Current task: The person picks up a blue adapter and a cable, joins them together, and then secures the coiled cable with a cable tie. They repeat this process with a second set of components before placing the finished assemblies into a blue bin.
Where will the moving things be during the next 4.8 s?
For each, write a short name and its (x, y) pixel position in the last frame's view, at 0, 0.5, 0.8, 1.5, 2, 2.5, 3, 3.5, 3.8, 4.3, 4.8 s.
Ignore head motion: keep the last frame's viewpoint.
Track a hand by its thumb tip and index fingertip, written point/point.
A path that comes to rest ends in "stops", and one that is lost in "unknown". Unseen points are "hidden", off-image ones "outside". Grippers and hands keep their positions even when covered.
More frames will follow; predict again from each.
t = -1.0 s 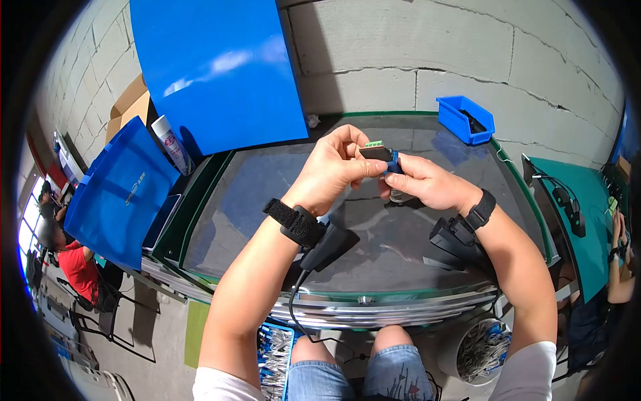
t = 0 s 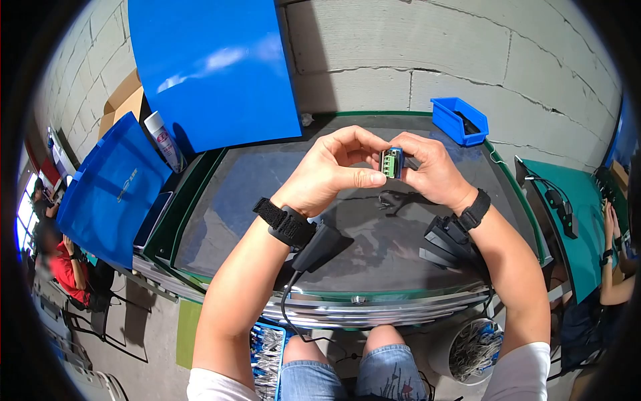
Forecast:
blue serial adapter: (400, 161) (399, 155) (398, 150) (397, 147) (403, 160) (395, 154) (386, 150) (411, 131) (399, 153) (398, 163) (400, 164)
small connector board with green terminal block: (388, 163) (382, 158) (374, 149) (369, 146) (389, 169) (374, 149) (359, 145) (332, 124) (362, 154) (370, 160) (372, 162)
left hand: (385, 181)/(382, 148) (383, 171)/(381, 145) (370, 151)/(372, 131) (362, 140)/(365, 127) (379, 171)/(391, 147) (375, 157)/(376, 132) (363, 139)/(361, 133) (321, 113)/(333, 108) (353, 133)/(371, 131) (359, 141)/(375, 136) (364, 147)/(376, 140)
right hand: (395, 171)/(388, 152) (407, 165)/(397, 148) (399, 163)/(395, 139) (398, 159)/(397, 133) (393, 177)/(383, 155) (393, 172)/(388, 144) (389, 172)/(384, 138) (414, 149)/(409, 124) (403, 169)/(390, 139) (401, 179)/(386, 150) (402, 181)/(386, 154)

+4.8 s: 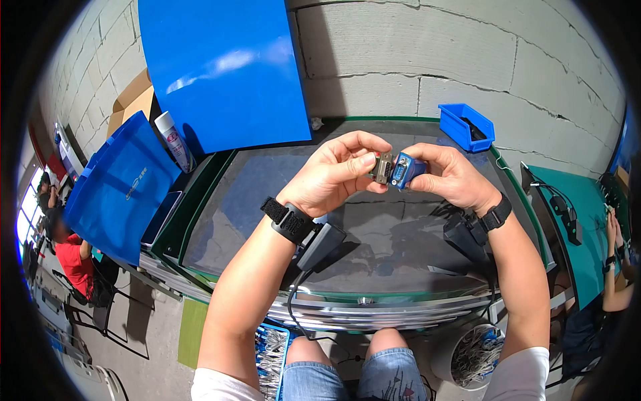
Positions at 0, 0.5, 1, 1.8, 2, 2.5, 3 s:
left hand: (374, 153)/(386, 146) (373, 156)/(381, 143) (377, 155)/(381, 144) (376, 156)/(379, 144) (379, 156)/(379, 144) (376, 152)/(377, 142) (380, 154)/(372, 140)

